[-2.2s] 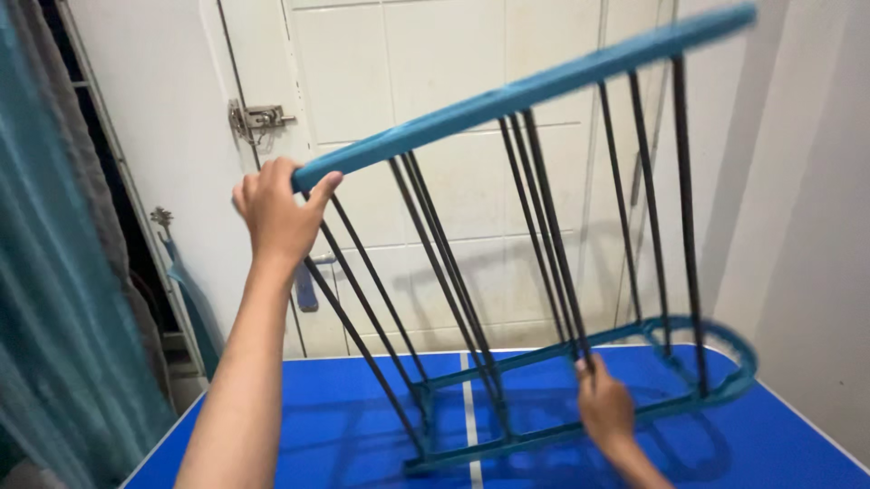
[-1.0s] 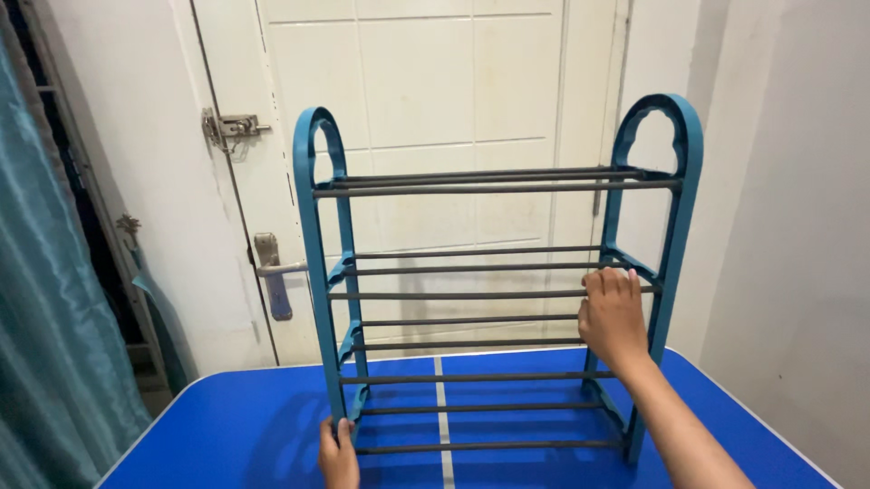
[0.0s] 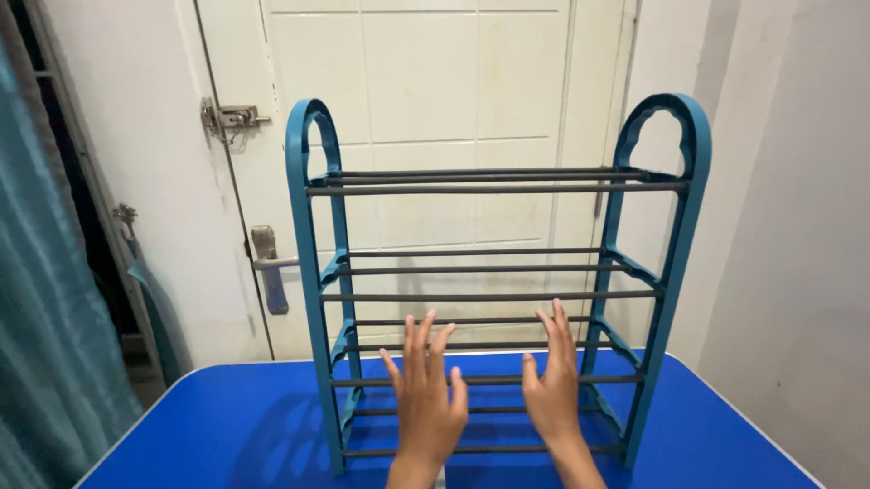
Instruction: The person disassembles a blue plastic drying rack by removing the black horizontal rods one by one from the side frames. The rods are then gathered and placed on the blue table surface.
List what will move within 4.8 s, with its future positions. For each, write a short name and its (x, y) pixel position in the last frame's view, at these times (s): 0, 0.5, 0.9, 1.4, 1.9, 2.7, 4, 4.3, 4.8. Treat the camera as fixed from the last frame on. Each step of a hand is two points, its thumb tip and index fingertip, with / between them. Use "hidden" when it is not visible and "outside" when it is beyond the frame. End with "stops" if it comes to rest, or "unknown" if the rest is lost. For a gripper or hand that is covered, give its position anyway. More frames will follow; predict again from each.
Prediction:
black rod: (496, 189) (496, 189) (496, 189) (496, 189) (496, 189) (496, 189) (509, 208) (511, 212) (515, 219)
left hand: (455, 372)/(448, 324) (465, 363)/(452, 306) (478, 360)/(442, 311) (445, 352)/(402, 306) (355, 280)/(292, 252) (308, 255)/(313, 258) (304, 258)/(307, 255) stops
right hand: (528, 355)/(539, 312) (524, 352)/(549, 306) (508, 365)/(533, 315) (518, 362)/(547, 311) (485, 377)/(511, 322) (380, 259)/(355, 226) (302, 238)/(326, 232) (328, 244)/(336, 242) (434, 254)/(401, 212)

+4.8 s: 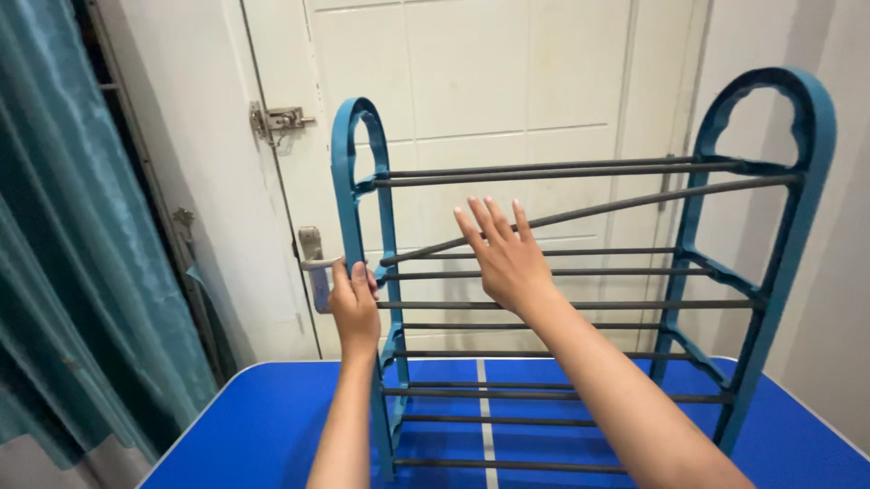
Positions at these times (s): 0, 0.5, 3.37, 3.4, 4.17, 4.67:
blue plastic rack: (557, 302) (547, 301) (524, 300) (525, 302) (533, 301) (533, 301)
black rod: (585, 212) (551, 193) (487, 237) (485, 239) (480, 256) (500, 273)
left hand: (359, 262)/(360, 258) (356, 259)/(340, 240) (630, 235)/(656, 221) (630, 235)/(656, 221) (640, 267)/(638, 260) (607, 286)/(596, 281)
right hand: (495, 251)/(459, 207) (643, 226)/(615, 166) (749, 257)/(789, 224) (749, 257)/(789, 224) (695, 293)/(671, 257) (694, 293)/(678, 289)

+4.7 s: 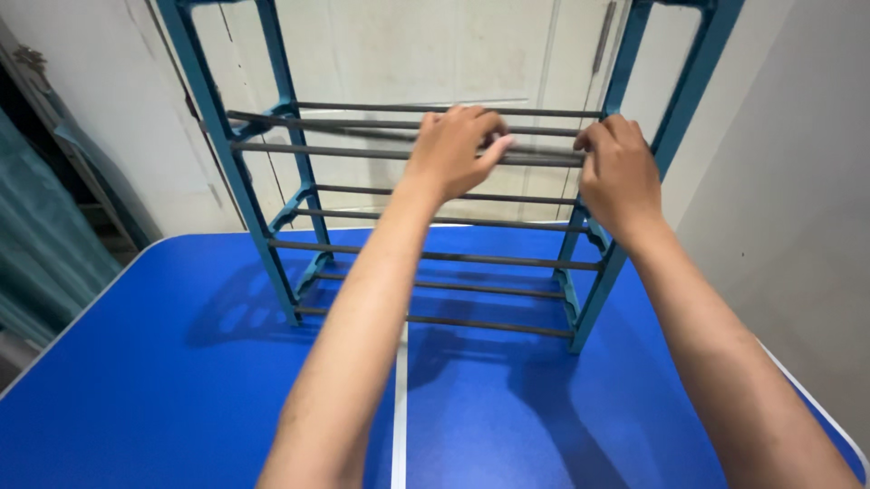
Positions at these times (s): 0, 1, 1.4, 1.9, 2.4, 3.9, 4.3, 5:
blue plastic rack: (435, 163) (433, 166) (432, 170) (432, 170) (432, 174) (453, 167) (450, 169) (450, 178)
black rod: (411, 137) (446, 271) stops
black rod: (428, 156) (428, 156) (428, 156) (428, 156) (416, 163) (450, 165) (447, 167) (440, 179)
left hand: (509, 142)/(500, 139) (402, 166)/(371, 169) (392, 163)/(378, 150) (222, 128)/(205, 104) (223, 145)/(233, 153) (327, 135)/(333, 96) (492, 179)/(505, 154) (484, 183)/(516, 161)
right hand: (595, 152)/(581, 149) (607, 147)/(597, 145) (519, 148)/(511, 143) (333, 180)/(330, 166) (253, 189)/(259, 170) (640, 178)/(630, 157) (665, 164)/(663, 160) (660, 157)/(659, 175)

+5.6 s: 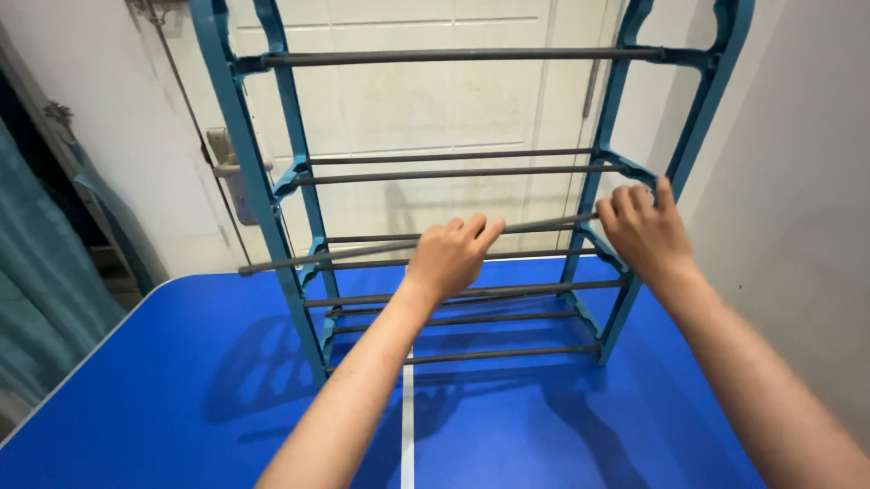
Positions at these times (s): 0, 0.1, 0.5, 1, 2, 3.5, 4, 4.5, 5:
black rod: (424, 243) (425, 254) (427, 282) (438, 289) (493, 352) stops
black rod: (459, 56) (459, 56) (459, 56) (459, 56) (459, 56) (471, 61) stops
left hand: (477, 244)/(496, 223) (477, 258)/(490, 237) (456, 294)/(467, 264) (464, 292)/(468, 272) (418, 305)/(401, 302) (248, 93)/(231, 62) stops
right hand: (612, 208)/(619, 207) (609, 226)/(608, 219) (589, 269)/(583, 262) (590, 283)/(584, 268) (577, 279)/(569, 268) (296, 95)/(274, 57) (271, 73)/(271, 63) (270, 72)/(281, 69) (276, 94)/(289, 86)

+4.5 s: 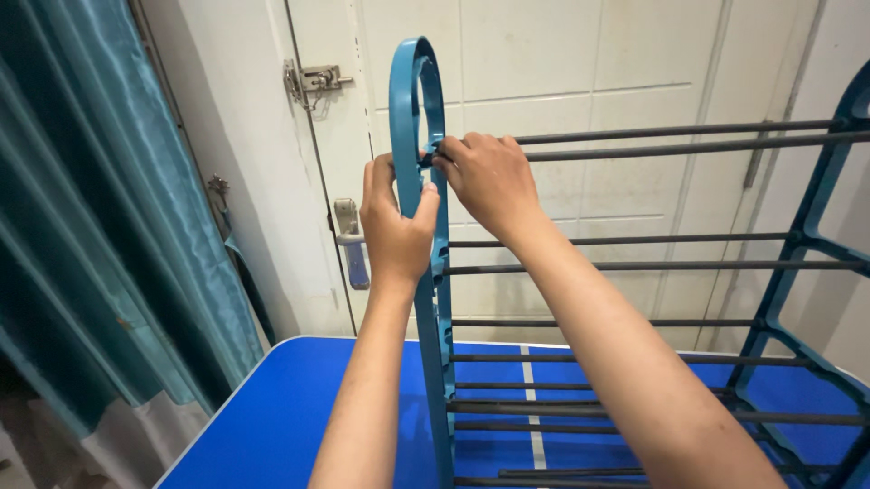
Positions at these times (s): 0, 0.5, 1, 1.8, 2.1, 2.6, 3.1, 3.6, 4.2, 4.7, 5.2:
blue plastic rack: (639, 296) (646, 296) (635, 301) (582, 288) (580, 289) (582, 290) (581, 295) (577, 295) (582, 292) (611, 305) (610, 296)
black rod: (652, 148) (662, 149) (663, 169) (619, 166) (621, 167) (598, 170) (575, 192) (587, 410) stops
left hand: (428, 186)/(416, 159) (426, 187)/(414, 159) (417, 183)/(406, 152) (406, 175)/(391, 101) (627, 170)/(659, 109) (867, 140)/(867, 119) outside/(827, 139) (801, 186)/(773, 187) (583, 180)/(587, 154) (443, 177)/(447, 131) (411, 151)/(396, 140)
right hand: (439, 161)/(448, 157) (439, 180)/(452, 172) (584, 198)/(568, 167) outside outside outside outside outside outside outside (823, 174)/(818, 123)

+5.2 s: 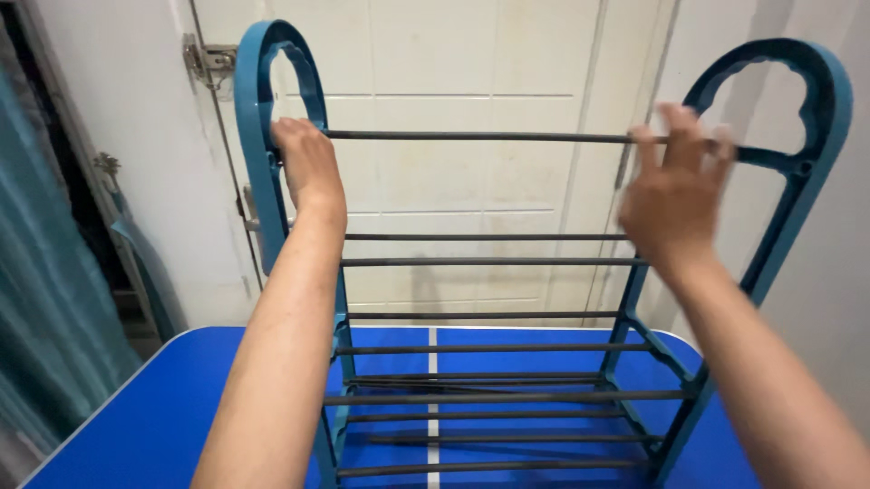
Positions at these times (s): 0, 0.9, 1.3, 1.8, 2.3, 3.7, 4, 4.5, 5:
blue plastic rack: (500, 288) (497, 283) (497, 285) (511, 291) (505, 297) (486, 291) (483, 287) (481, 284) (487, 291)
black rod: (500, 136) (508, 130) (508, 134) (527, 141) (504, 151) (486, 149) (473, 149) (459, 158) (465, 205)
left hand: (305, 144)/(288, 132) (297, 150)/(287, 152) (298, 153)/(289, 154) (301, 157)/(288, 155) (297, 155)/(284, 150) (597, 158)/(603, 144) (650, 151)/(645, 142) (673, 144)/(642, 146) (678, 151)/(631, 169)
right hand: (651, 183)/(646, 140) (334, 148)/(330, 130) (333, 146)/(334, 138) (340, 171)/(357, 165) (434, 169)/(428, 147) (740, 170)/(755, 140) (735, 169)/(752, 138) (736, 171)/(754, 136) (743, 174)/(760, 138)

